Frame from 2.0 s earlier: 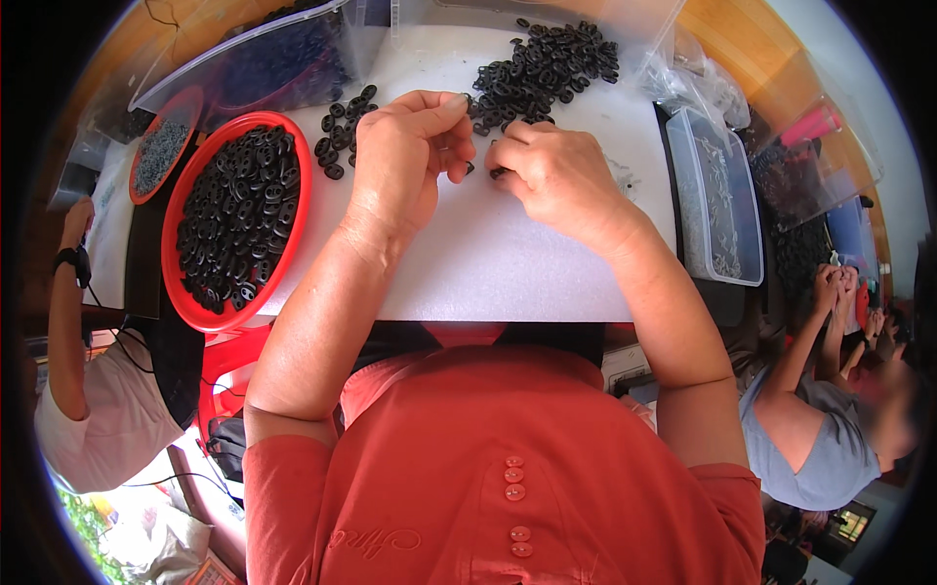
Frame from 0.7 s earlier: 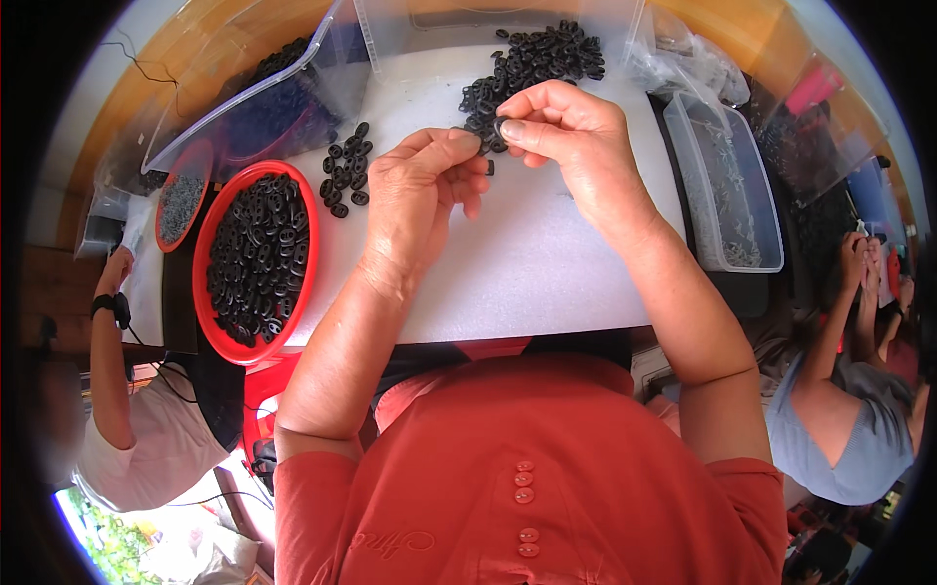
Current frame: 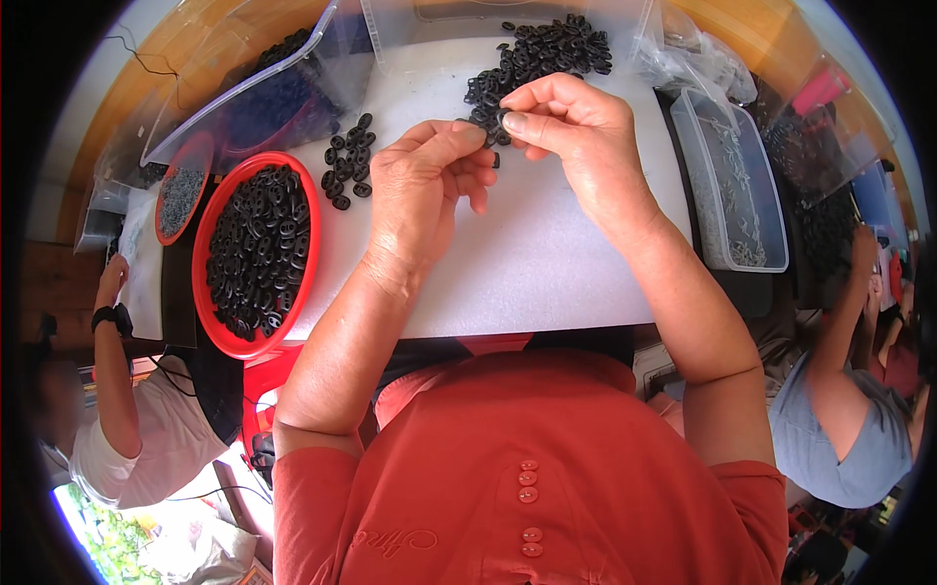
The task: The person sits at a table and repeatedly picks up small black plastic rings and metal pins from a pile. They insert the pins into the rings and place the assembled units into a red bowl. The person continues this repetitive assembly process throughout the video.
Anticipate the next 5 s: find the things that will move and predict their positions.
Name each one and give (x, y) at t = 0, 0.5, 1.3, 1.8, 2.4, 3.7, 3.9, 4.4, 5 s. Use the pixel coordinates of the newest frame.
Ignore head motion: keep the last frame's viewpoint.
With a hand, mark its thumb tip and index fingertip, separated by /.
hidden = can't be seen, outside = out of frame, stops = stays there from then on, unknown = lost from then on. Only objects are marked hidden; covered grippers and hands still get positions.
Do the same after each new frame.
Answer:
black oval plastic ring: (502, 120) (498, 126) (513, 146) (509, 154) (513, 162) (505, 173) (497, 176) hidden hidden
small black plastic insert with pin: (488, 136) (498, 141) (516, 160) (517, 165) (520, 173) hidden hidden hidden hidden
left hand: (473, 131)/(477, 135) (484, 136)/(485, 135) (523, 173)/(512, 130) (523, 177)/(510, 138) (530, 189)/(513, 143) (525, 196)/(491, 170) (524, 195)/(496, 170) (276, 194)/(270, 160) (549, 178)/(549, 174)
right hand: (508, 118)/(508, 112) (513, 122)/(501, 113) (522, 133)/(527, 157) (519, 141)/(530, 165) (523, 146)/(526, 171) (513, 159)/(518, 180) (506, 161)/(511, 183) (565, 77)/(558, 86) (566, 74)/(565, 79)

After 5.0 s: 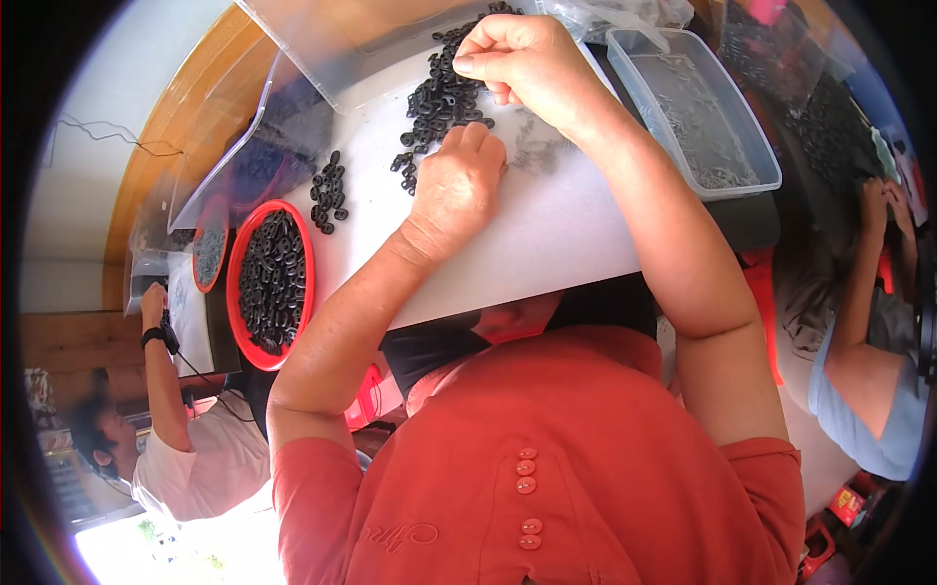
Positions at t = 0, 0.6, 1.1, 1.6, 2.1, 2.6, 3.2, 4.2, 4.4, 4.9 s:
small metal pin: hidden (430, 106) (448, 89) (440, 113) (438, 117) (439, 124) (437, 126) (434, 145) (431, 147) hidden
small black plastic insert: hidden hidden hidden (432, 120) (435, 124) (434, 131) (435, 131) (431, 145) (428, 147) (400, 130)
left hand: (497, 161)/(494, 157) (419, 100)/(437, 118) (445, 153)/(428, 150) (426, 124)/(432, 128) (427, 128)/(438, 129) (427, 133)/(436, 135) (427, 133)/(436, 136) (431, 148)/(432, 150) (428, 149)/(430, 151) (392, 133)/(405, 136)
right hand: (460, 65)/(464, 70) (438, 101)/(435, 98) (456, 90)/(463, 90) (445, 109)/(455, 110) (445, 115)/(452, 116) (450, 119)/(453, 117) (447, 122)/(452, 117) (438, 142)/(450, 145) (432, 142)/(439, 148) (504, 99)/(509, 95)

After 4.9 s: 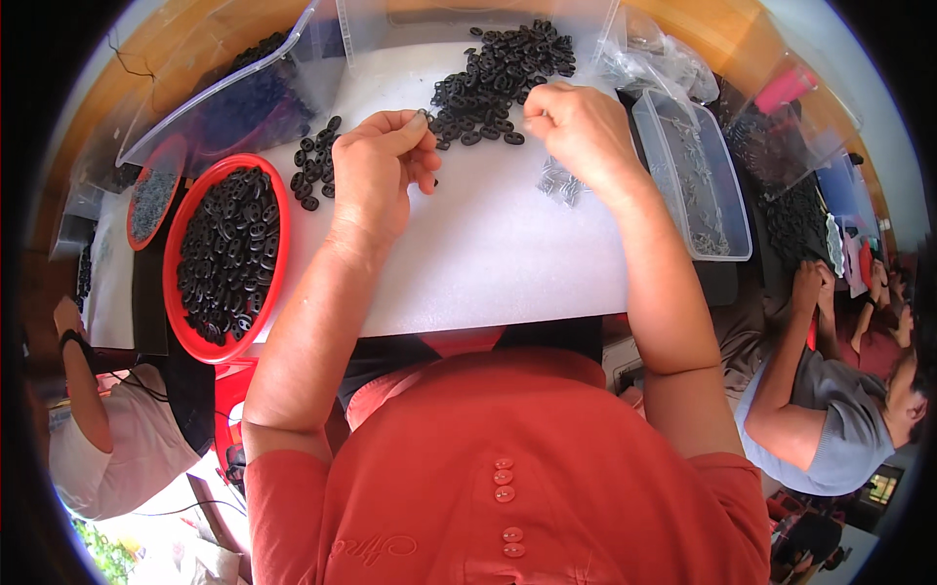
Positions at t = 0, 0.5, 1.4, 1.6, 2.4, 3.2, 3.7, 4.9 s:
small black plastic insert: (426, 116) (431, 108) (435, 104) (436, 105) (468, 131) (485, 143) (484, 148) hidden
black oval plastic ring: hidden hidden (420, 181) (424, 185) (483, 113) (478, 132) (477, 136) hidden
left hand: (418, 117)/(427, 124) (421, 109)/(433, 115) (417, 99)/(431, 119) (422, 103)/(439, 115) (456, 128)/(462, 132) (481, 146)/(474, 119) (492, 154)/(481, 121) (251, 194)/(245, 162)
right hand: (533, 118)/(539, 116) (490, 146)/(495, 136) (432, 188)/(421, 167) (433, 193)/(425, 174) (496, 109)/(478, 100) (491, 117)/(491, 119) (489, 125)/(493, 143) (552, 63)/(550, 79)

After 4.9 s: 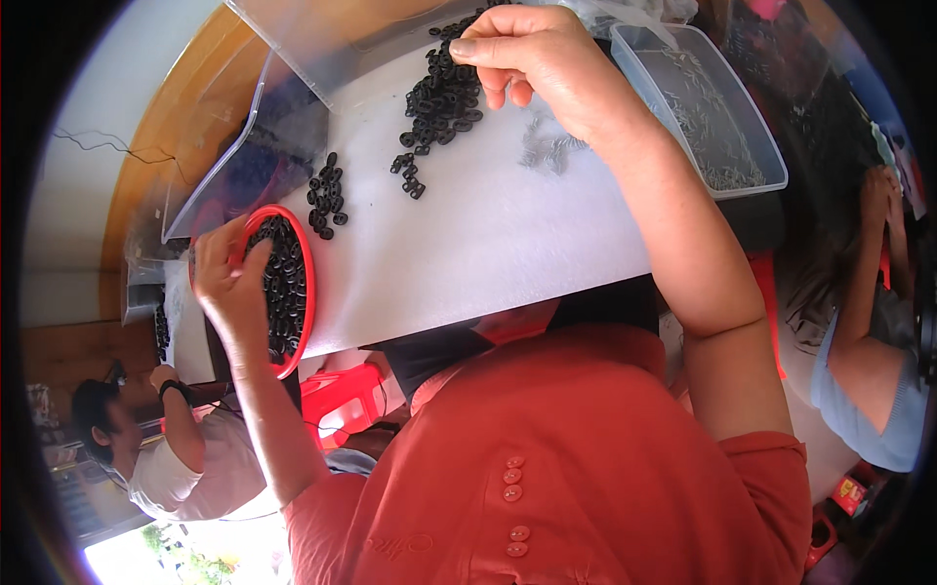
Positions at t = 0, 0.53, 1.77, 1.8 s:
left hand: (271, 238)/(259, 215) (509, 137)/(511, 128) (451, 99)/(459, 105) (442, 91)/(454, 100)
right hand: (466, 43)/(473, 58) (485, 19)/(492, 32) (464, 78)/(458, 76) (456, 80)/(446, 76)

